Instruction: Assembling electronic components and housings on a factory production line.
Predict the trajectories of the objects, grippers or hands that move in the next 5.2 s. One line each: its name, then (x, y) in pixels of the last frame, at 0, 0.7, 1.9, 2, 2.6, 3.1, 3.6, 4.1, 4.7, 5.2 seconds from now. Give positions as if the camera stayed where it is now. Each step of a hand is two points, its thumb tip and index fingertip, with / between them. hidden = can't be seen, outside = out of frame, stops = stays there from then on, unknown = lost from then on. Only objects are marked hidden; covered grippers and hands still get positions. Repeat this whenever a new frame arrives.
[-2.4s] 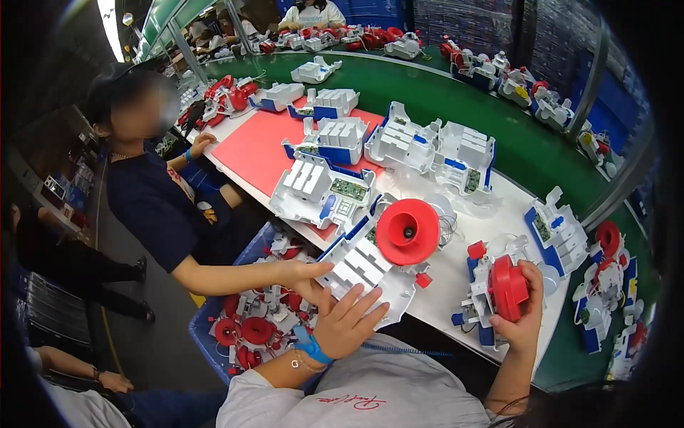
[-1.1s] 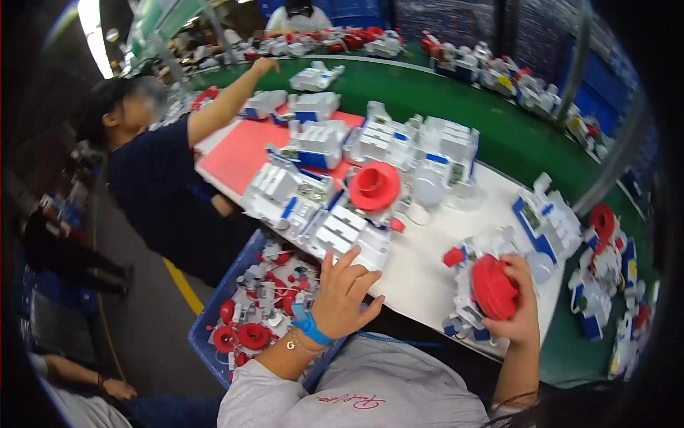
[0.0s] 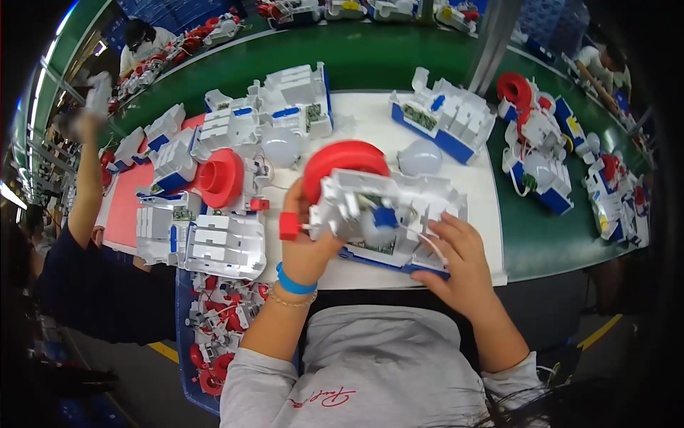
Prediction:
motor gearbox with red wheel and wires: (347, 193) (335, 195) (347, 164) (344, 167) (342, 178) (334, 190) (327, 188) (330, 178) (336, 175) (335, 175)
left hand: (346, 227)/(308, 173) (337, 222)/(299, 183) (339, 172)/(316, 154) (337, 179)/(310, 158) (347, 199)/(305, 168) (360, 216)/(292, 179) (354, 215)/(295, 185) (349, 204)/(303, 158) (356, 193)/(312, 165) (359, 192)/(317, 164)
right hand: (418, 276)/(426, 237) (419, 201)/(412, 189) (387, 211)/(382, 203) (387, 214)/(384, 210) (380, 208)/(381, 198) (382, 203)/(378, 198) (389, 210)/(385, 209) (383, 205)/(379, 208) (388, 202)/(380, 201) (382, 208)/(372, 209)

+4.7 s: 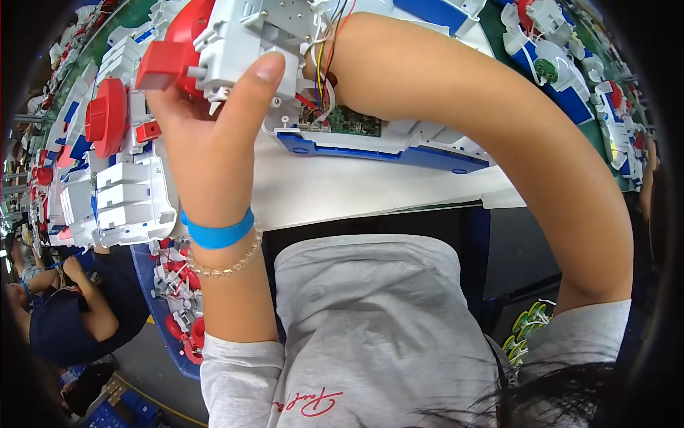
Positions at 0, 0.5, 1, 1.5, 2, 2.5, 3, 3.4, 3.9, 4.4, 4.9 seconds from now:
motor gearbox with red wheel and wires: (237, 43) (235, 42) (225, 44) (227, 54) (232, 61) (234, 55) (246, 74) (252, 59) (259, 60) stops
white and blue housing with circuit board: (383, 131) (381, 128) (365, 132) (361, 141) (369, 142) (374, 146) (400, 43) stops
left hand: (272, 60)/(203, 44) (276, 54)/(210, 41) (259, 50)/(213, 46) (257, 64)/(208, 56) (263, 73)/(207, 62) (261, 76)/(200, 58) (317, 129)/(195, 77) (310, 113)/(210, 66) (317, 118)/(214, 67) (307, 114)/(220, 71) (314, 115)/(220, 67)
right hand: (344, 82)/(332, 84) (333, 88)/(318, 94) (315, 76)/(300, 82) (304, 86)/(282, 84) (338, 84)/(321, 81) (335, 96)/(322, 88) (352, 122)/(355, 117) (353, 122)/(365, 116) (355, 116)/(357, 102) (371, 120)/(368, 111) (365, 117)/(363, 113)

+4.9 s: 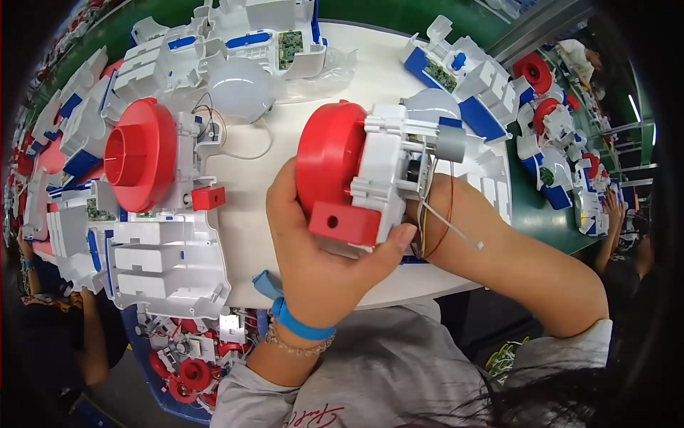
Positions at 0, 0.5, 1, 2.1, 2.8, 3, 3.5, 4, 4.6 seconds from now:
motor gearbox with red wheel and wires: (361, 166) (351, 167) (350, 165) hidden hidden (353, 180) (355, 183) (351, 180) (343, 171)
left hand: (408, 234)/(316, 150) (393, 221)/(300, 153) (389, 217)/(292, 161) unknown
right hand: (417, 219)/(414, 213) (509, 198)/(504, 190) (465, 219)/(467, 206) (431, 198)/(433, 194) (416, 199)/(417, 198) (416, 199)/(417, 199) (420, 213)/(411, 213) (420, 207)/(420, 196) (491, 230)/(497, 188)

